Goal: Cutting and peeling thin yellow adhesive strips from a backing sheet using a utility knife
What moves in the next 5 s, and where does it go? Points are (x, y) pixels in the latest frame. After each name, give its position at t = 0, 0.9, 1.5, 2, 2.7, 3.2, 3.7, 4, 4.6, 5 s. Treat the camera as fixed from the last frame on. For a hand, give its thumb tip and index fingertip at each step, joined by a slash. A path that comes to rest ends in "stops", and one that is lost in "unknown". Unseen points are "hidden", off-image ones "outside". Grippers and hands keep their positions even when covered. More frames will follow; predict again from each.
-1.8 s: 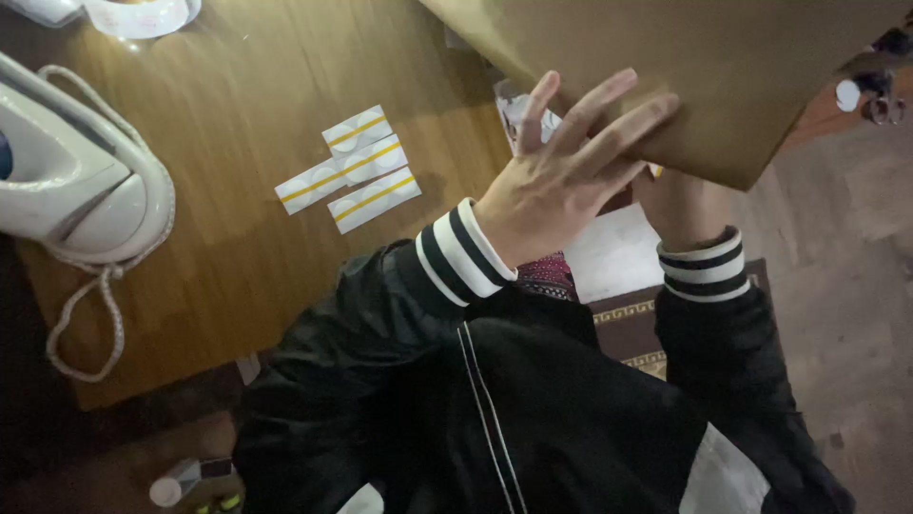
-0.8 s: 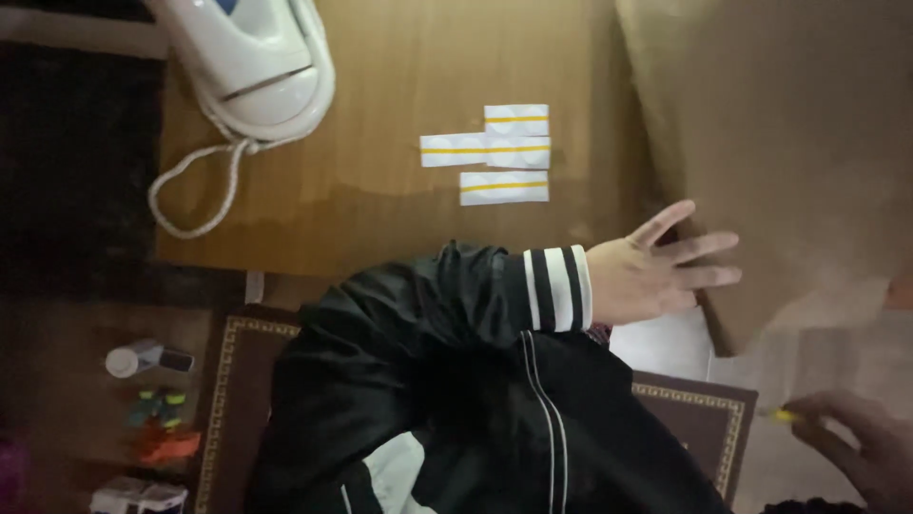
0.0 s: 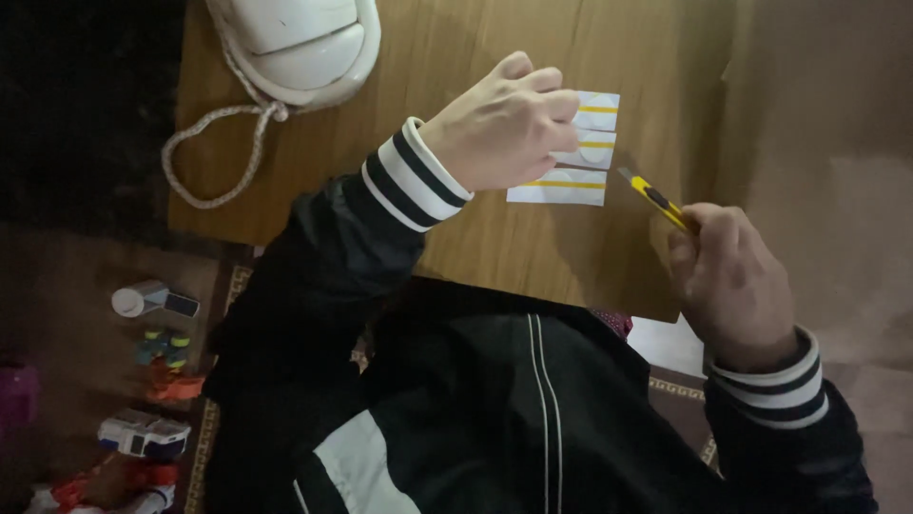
yellow utility knife: (662, 204) (648, 196) (647, 198) (646, 198) (644, 196) (643, 197) (652, 190) (720, 194) (597, 210) (587, 205)
left hand: (553, 137)/(538, 156) (556, 146)/(556, 144) (560, 132)/(561, 138) (574, 106)/(575, 134) (572, 108)/(562, 136) (573, 116)/(560, 140) (565, 109)/(561, 138) (591, 111)/(577, 122) (572, 121)/(559, 138) (582, 127)/(564, 136)
right hand: (679, 237)/(692, 217) (663, 224)/(678, 207) (662, 227)/(677, 208) (662, 225)/(675, 207) (659, 226)/(673, 205) (659, 226)/(672, 205) (679, 219)/(686, 200) (748, 215)/(747, 207) (619, 171)/(614, 172) (610, 159)/(601, 167)

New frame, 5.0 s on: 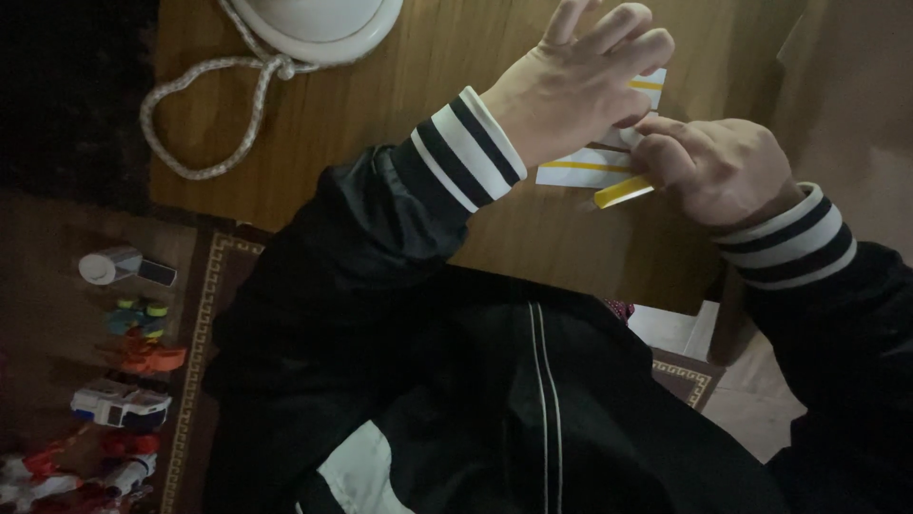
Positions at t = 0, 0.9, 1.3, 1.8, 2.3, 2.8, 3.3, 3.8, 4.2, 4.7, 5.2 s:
yellow utility knife: (625, 191) (620, 185) (618, 185) (615, 185) (620, 178) (650, 136) (642, 124) (643, 120) (644, 119) (643, 113) (647, 110)
left hand: (631, 105)/(610, 113) (631, 67)/(647, 74) (624, 65)/(647, 72) (619, 70)/(646, 72) (627, 64)/(646, 73) (596, 68)/(642, 72) (600, 54)/(637, 65) (586, 63)/(630, 71) (591, 56)/(631, 69) (572, 58)/(627, 57) (573, 41)/(628, 52)
right hand: (655, 142)/(645, 151) (646, 134)/(651, 146) (652, 141)/(653, 145) (649, 138)/(651, 145) (651, 131)/(666, 145) (655, 136)/(665, 107) (662, 133)/(668, 95) stops

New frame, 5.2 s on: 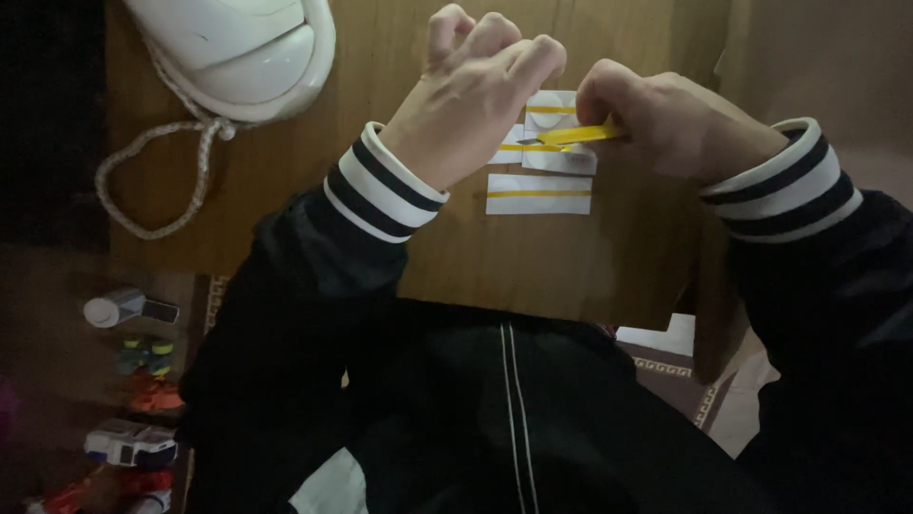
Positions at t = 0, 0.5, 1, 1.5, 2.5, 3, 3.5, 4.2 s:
yellow utility knife: (579, 134) (575, 137) (562, 144) (634, 155) (631, 226) (633, 232) (631, 224) (625, 223)
left hand: (491, 78)/(538, 87) (489, 85)/(542, 88) (462, 79)/(536, 68) (525, 109)/(542, 96) (554, 179)/(539, 184) (554, 183)/(540, 180) (556, 194)/(552, 177) (559, 190)/(559, 190)
right hand: (584, 153)/(596, 117) (595, 160)/(597, 129) (589, 162)/(591, 138) (652, 188)/(659, 149) (663, 240)/(656, 228) (649, 258)/(661, 232) (645, 249)/(655, 222) (642, 246)/(649, 221)

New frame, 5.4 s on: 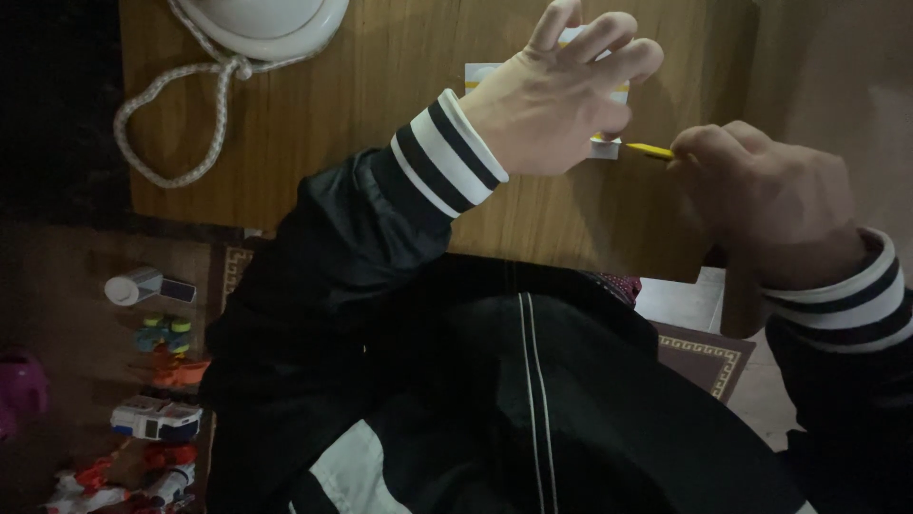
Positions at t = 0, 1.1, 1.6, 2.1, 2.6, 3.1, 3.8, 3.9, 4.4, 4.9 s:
yellow utility knife: (653, 151) (658, 110) (658, 110) (655, 111) (655, 114) (657, 114) (656, 121) (656, 124) (664, 113) (668, 111)
left hand: (593, 120)/(585, 134) (563, 152)/(562, 160) (555, 162)/(553, 157) (552, 181)/(552, 168) (576, 159)/(575, 164) (609, 93)/(596, 115) (583, 89)/(614, 98) (574, 78)/(607, 103) (604, 119)/(620, 115) (592, 114)/(636, 113)
right hand: (683, 155)/(691, 156) (698, 98)/(707, 98) (688, 99)/(700, 94) (684, 99)/(696, 94) (681, 103)/(698, 94) (684, 103)/(697, 95) (684, 110)/(699, 103) (682, 109)/(697, 104) (689, 101)/(704, 94) (691, 99)/(708, 92)

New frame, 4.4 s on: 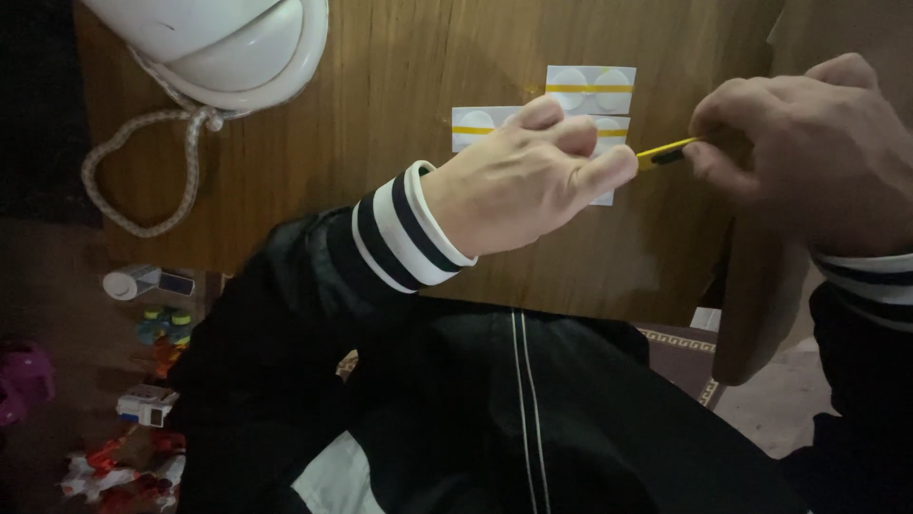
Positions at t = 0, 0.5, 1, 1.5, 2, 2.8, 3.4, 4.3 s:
yellow utility knife: (663, 154) (667, 152) (660, 150) (656, 150) (654, 147) (644, 147) (650, 159) (650, 181)
left hand: (597, 168)/(612, 173) (583, 163)/(629, 173) (578, 159)/(597, 175) (601, 170)/(589, 178) (614, 171)/(630, 173) (575, 201)/(559, 196) (583, 239)/(583, 185) (588, 273)/(561, 201)
right hand: (690, 145)/(706, 137) (692, 142)/(711, 135) (687, 139)/(706, 135) (685, 141)/(698, 129) (681, 137)/(696, 127) (676, 137)/(687, 130) (681, 139)/(696, 159) (680, 181)/(691, 197)

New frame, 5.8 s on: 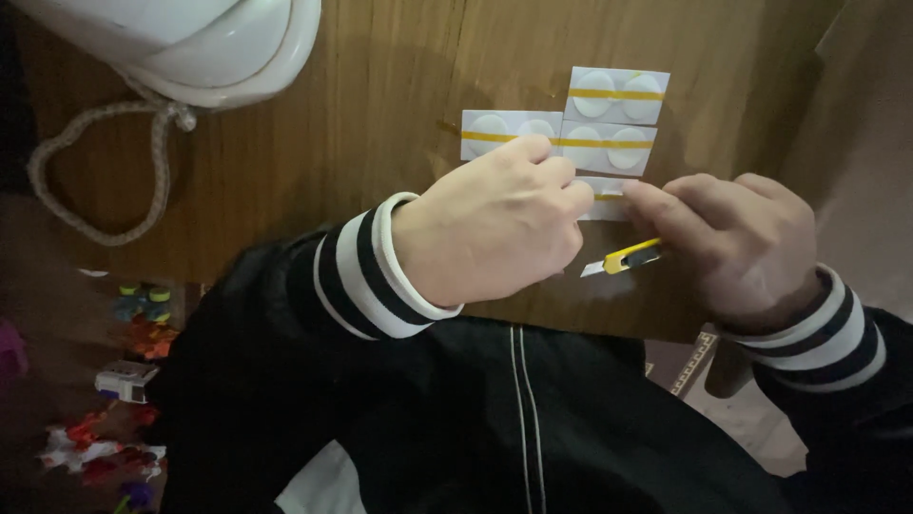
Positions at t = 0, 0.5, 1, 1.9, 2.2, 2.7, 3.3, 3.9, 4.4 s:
yellow utility knife: (632, 257) (618, 275) (614, 274) (721, 95) (698, 106) (690, 112) (683, 106) (677, 101) (677, 101)
left hand: (545, 214)/(523, 250) (553, 212)/(528, 252) (542, 202)/(522, 248) (574, 232)/(583, 168) (579, 226)/(572, 161) (580, 225)/(574, 163) (584, 235)/(565, 172) (662, 163)/(576, 147) (660, 179)/(537, 164)
right hand: (650, 197)/(630, 185) (656, 211)/(622, 203) (656, 214)/(624, 204) (721, 104)/(747, 79) (694, 114)/(744, 85) (687, 121)/(734, 93) (668, 114)/(727, 78) (613, 123)/(727, 93) (616, 142)/(750, 109)

